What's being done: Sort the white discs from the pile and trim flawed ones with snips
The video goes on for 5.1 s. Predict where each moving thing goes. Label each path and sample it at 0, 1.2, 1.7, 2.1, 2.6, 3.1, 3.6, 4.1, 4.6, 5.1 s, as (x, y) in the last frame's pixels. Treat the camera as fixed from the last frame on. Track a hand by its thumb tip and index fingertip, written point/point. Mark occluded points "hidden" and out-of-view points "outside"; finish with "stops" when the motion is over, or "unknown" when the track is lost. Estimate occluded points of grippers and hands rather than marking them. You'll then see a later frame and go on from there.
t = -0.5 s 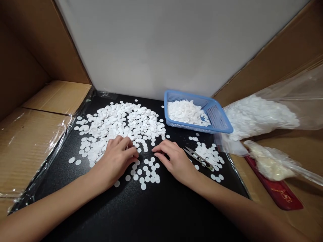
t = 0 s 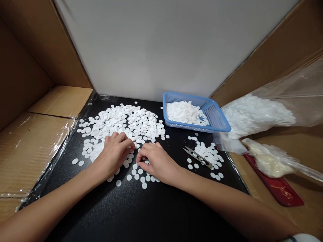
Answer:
left hand: (129, 147)/(133, 150) (144, 167)/(145, 159) (146, 175)/(148, 168) (138, 160)/(140, 160) (137, 166)/(141, 164) (140, 172)/(145, 169) (129, 154)/(135, 154) (129, 155)/(135, 154) (130, 154)/(135, 154) (127, 152)/(133, 150)
right hand: (137, 163)/(138, 164) (150, 155)/(149, 159) (145, 146)/(146, 147) (146, 150)/(145, 153) (147, 150)/(148, 154) (144, 149)/(140, 151) (142, 154)/(140, 155) (155, 162)/(156, 165) (159, 151)/(157, 153) (143, 159)/(141, 159)

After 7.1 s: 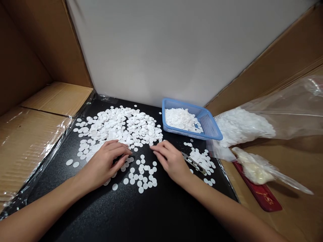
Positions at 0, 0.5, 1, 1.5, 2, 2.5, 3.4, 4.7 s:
right hand: (154, 152)/(146, 148) (149, 151)/(148, 154) (152, 154)/(147, 155) (151, 156)/(150, 161) (153, 157)/(152, 162) (160, 162)/(158, 165) (148, 148)/(149, 149) (170, 162)/(161, 144)

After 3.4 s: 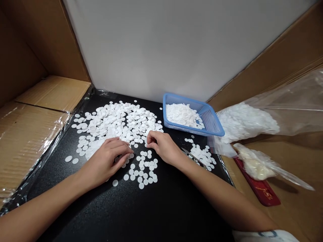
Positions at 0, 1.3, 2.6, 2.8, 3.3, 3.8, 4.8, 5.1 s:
left hand: (131, 154)/(135, 157) (131, 155)/(135, 156) (137, 162)/(141, 148) (135, 164)/(140, 151) (142, 181)/(149, 159) (142, 211)/(153, 173) (138, 160)/(140, 148) (134, 150)/(138, 149)
right hand: (148, 144)/(149, 145) (170, 159)/(161, 140) (150, 153)/(147, 156) (155, 150)/(153, 151) (149, 144)/(149, 145) (140, 142)/(137, 144) (144, 145)/(143, 147) (154, 150)/(152, 154)

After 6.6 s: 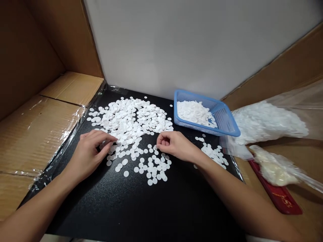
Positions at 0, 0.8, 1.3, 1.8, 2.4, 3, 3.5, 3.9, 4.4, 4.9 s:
left hand: (111, 141)/(116, 143) (135, 197)/(136, 173) (121, 209)/(127, 190) (126, 201)/(130, 179) (119, 189)/(123, 172) (118, 180)/(121, 176) (116, 179)/(117, 177) (113, 184)/(116, 189) (118, 183)/(126, 178) (117, 189)/(122, 189)
right hand: (157, 146)/(158, 148) (144, 162)/(138, 159) (136, 166)/(137, 170) (146, 160)/(147, 164) (128, 179)/(129, 178) (132, 176)/(134, 176) (132, 176)/(134, 179) (123, 173)/(124, 175) (138, 173)/(137, 175) (140, 190)/(138, 190)

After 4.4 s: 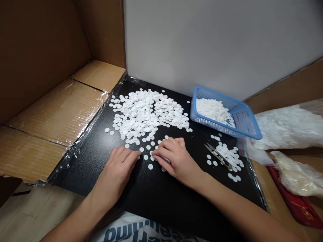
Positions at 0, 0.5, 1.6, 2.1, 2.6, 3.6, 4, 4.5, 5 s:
flawed white disc: hidden hidden (177, 168) (187, 170) (196, 167) (194, 166) (191, 167) (195, 167) (192, 170)
left hand: (136, 160)/(143, 157) (135, 165)/(139, 166) (149, 182)/(155, 171) (162, 199)/(162, 169) (182, 172)/(185, 159) (196, 166)/(189, 166) (198, 168)/(191, 162) (195, 161)/(195, 164) (190, 165)/(190, 161)
right hand: (155, 155)/(153, 157) (155, 169)/(152, 170) (178, 169)/(180, 173) (187, 167)/(187, 168) (199, 168)/(196, 163) (198, 166)/(193, 167) (198, 167)/(190, 170) (199, 167)/(195, 174) (197, 172)/(196, 177)

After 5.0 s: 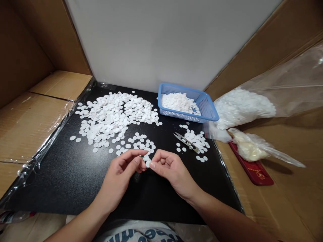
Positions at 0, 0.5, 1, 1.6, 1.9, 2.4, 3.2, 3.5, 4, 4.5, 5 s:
metal thread snips: (187, 143) (181, 136) (194, 122) (183, 133) (183, 135) (182, 136) (180, 140) (181, 139) (180, 140) (181, 139) (177, 142)
flawed white disc: (148, 163) (155, 150) (175, 128) (176, 129) (178, 132) (178, 134) (175, 137) (174, 137) (175, 138) (174, 139) hidden
left hand: (146, 159)/(149, 156) (162, 146)/(153, 151) (177, 128)/(177, 129) (181, 129)/(183, 130) (184, 131)/(185, 137) (182, 134)/(185, 137) (180, 139)/(185, 141) (177, 139)/(182, 140) (178, 140)/(184, 142) (179, 140)/(183, 142) (128, 169)/(131, 176)
right hand: (146, 164)/(154, 170) (181, 138)/(179, 134) (195, 126)/(187, 114) (186, 137)/(181, 122) (186, 138)/(180, 124) (185, 139)/(179, 125) (184, 141)/(176, 129) (185, 141)/(178, 127) (183, 142)/(175, 130) (185, 139)/(177, 129) (172, 142)/(172, 137)

